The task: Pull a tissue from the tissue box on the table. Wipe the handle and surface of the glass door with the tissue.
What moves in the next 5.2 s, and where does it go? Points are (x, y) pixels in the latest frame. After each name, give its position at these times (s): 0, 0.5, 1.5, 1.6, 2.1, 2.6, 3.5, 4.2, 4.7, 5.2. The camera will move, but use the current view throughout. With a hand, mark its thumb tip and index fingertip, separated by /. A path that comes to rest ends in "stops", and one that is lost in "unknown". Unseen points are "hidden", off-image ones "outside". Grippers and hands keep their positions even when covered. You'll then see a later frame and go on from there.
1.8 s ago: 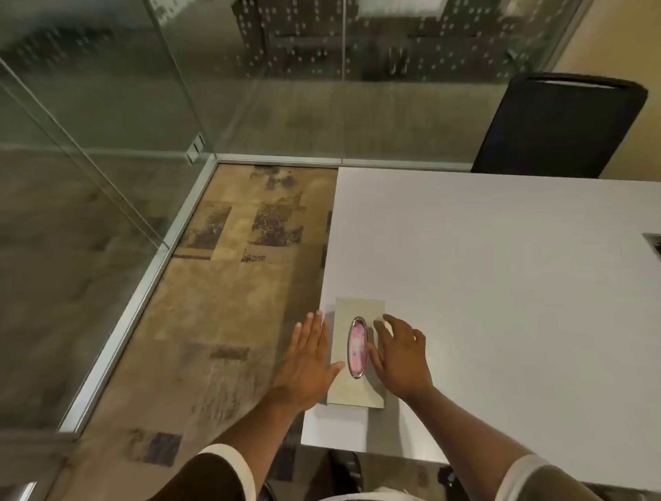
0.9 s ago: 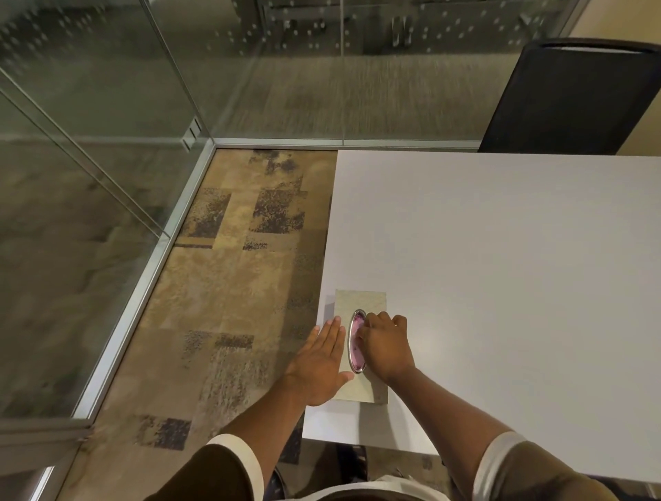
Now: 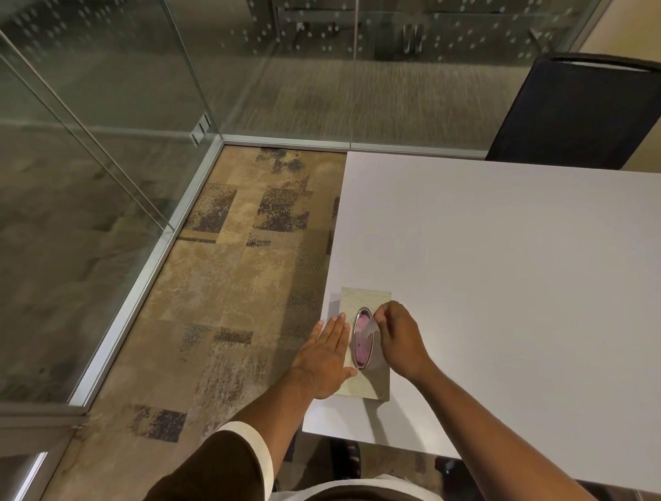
white paper tissue: (368, 327) (367, 297) (109, 404) (47, 439) outside outside outside outside outside outside
left hand: (356, 366)/(345, 320) (365, 352)/(338, 303) (63, 412)/(61, 415) (1, 447)/(1, 451) outside outside outside unknown
right hand: (381, 314)/(376, 323) (396, 278)/(386, 289) (144, 343)/(135, 342) (62, 384)/(56, 372) outside outside outside outside outside outside

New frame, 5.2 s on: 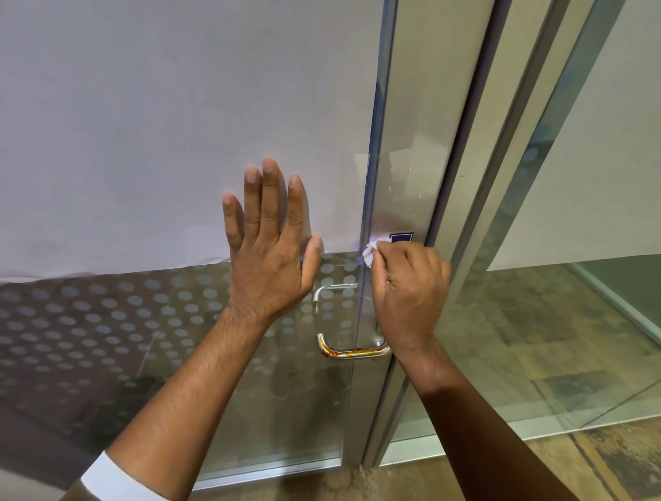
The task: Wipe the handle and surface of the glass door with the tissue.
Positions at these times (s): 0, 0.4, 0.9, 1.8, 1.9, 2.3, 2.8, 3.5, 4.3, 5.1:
white paper tissue: (372, 252) (373, 257) (366, 289) (374, 293) (384, 277) (375, 269) (383, 244) (365, 270) (379, 269) (361, 276)
left hand: (310, 226)/(278, 171) (311, 228)/(278, 171) (312, 227)/(278, 171) (315, 228)/(280, 171) (317, 227)/(284, 170) (312, 228)/(278, 172) (326, 231)/(282, 170) (328, 237)/(281, 173) stops
right hand: (383, 251)/(384, 249) (384, 258)/(384, 251) (383, 285)/(381, 289) (384, 291)/(383, 291) (395, 272)/(394, 271) (389, 264)/(389, 263) (392, 244)/(393, 242) (377, 273)/(379, 269) (389, 269)/(388, 266) (381, 278)/(375, 270)

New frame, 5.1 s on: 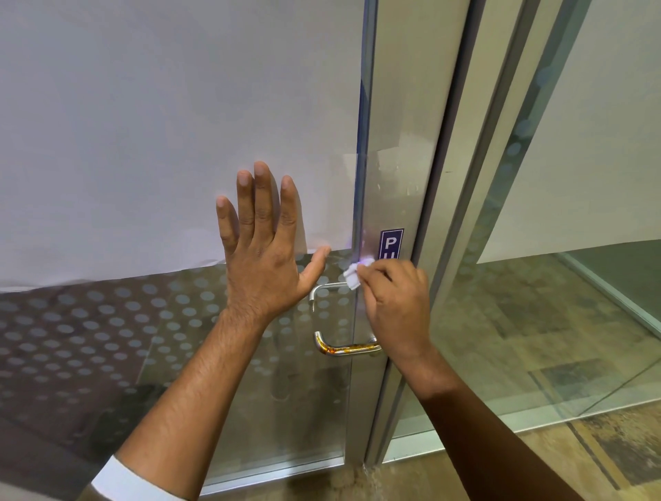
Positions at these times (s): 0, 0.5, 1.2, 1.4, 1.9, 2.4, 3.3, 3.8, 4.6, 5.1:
white paper tissue: (355, 273) (386, 326) (380, 336) (371, 348) (375, 350) (369, 352) (318, 347) (312, 340) (328, 347) (328, 356)
right hand: (374, 274)/(368, 267) (398, 325)/(391, 315) (385, 337)/(382, 336) (375, 345)/(376, 339) (395, 350)/(371, 334) (369, 355)/(364, 340) (321, 347)/(328, 350) (315, 341)/(319, 343) (343, 369)/(339, 363) (334, 338)/(332, 342)

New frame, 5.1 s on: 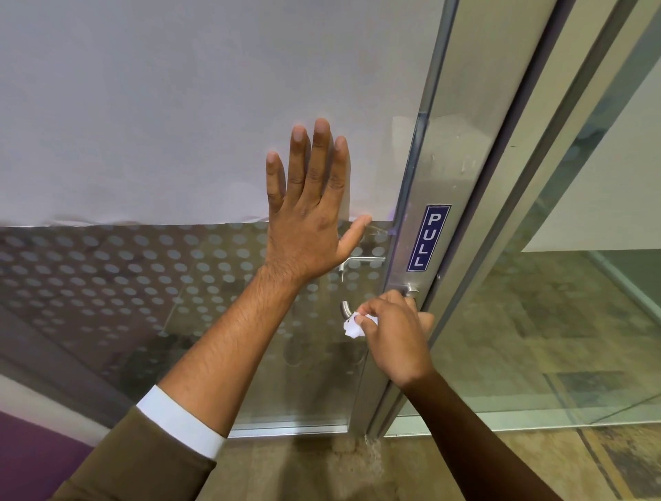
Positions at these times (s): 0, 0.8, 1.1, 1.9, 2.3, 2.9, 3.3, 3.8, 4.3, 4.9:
white paper tissue: (355, 325) (337, 303) (356, 321) (373, 323) (381, 324) (381, 323) (380, 323) (382, 322) (409, 316) (410, 312)
right hand: (362, 309)/(360, 313) (344, 308)/(347, 311) (369, 338)/(366, 335) (378, 338)/(372, 325) (390, 328)/(384, 316) (350, 301)/(350, 311) (402, 331)/(388, 317) (401, 336)/(388, 317) (414, 320)/(408, 312) (415, 302)/(416, 315)

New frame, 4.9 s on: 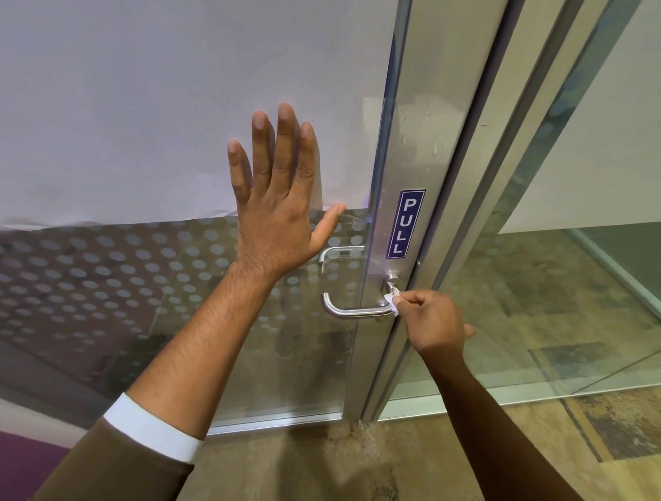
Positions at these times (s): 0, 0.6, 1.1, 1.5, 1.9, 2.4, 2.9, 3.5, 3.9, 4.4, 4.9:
white paper tissue: (391, 300) (385, 298) (387, 304) (383, 310) (381, 311) (367, 311) (323, 295) (328, 303) (332, 308) (389, 301) (395, 307)
right hand: (396, 290)/(397, 302) (385, 290)/(387, 296) (399, 307)/(379, 300) (395, 307)/(380, 307) (381, 312)/(385, 310) (361, 313)/(367, 305) (320, 292)/(333, 299) (317, 286)/(327, 293) (338, 317)/(338, 310) (392, 303)/(393, 299) (388, 292)/(387, 301)

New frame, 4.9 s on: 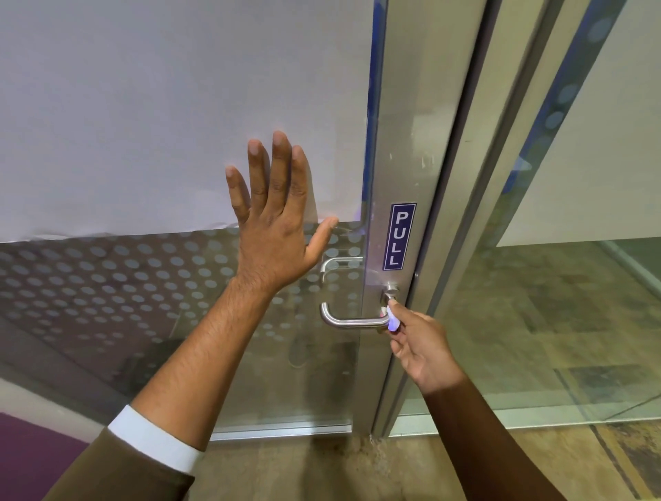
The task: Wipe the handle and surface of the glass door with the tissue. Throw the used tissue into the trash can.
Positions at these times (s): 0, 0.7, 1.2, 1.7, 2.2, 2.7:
white paper tissue: (393, 318) (362, 337) (333, 333) (238, 399) outside outside
left hand: (329, 207)/(282, 148) (326, 210)/(276, 153) (269, 291)/(224, 242) (162, 488)/(119, 443) outside outside
right hand: (386, 303)/(384, 312) (363, 319)/(361, 336) (333, 321)/(332, 331) (234, 403)/(230, 407) outside outside

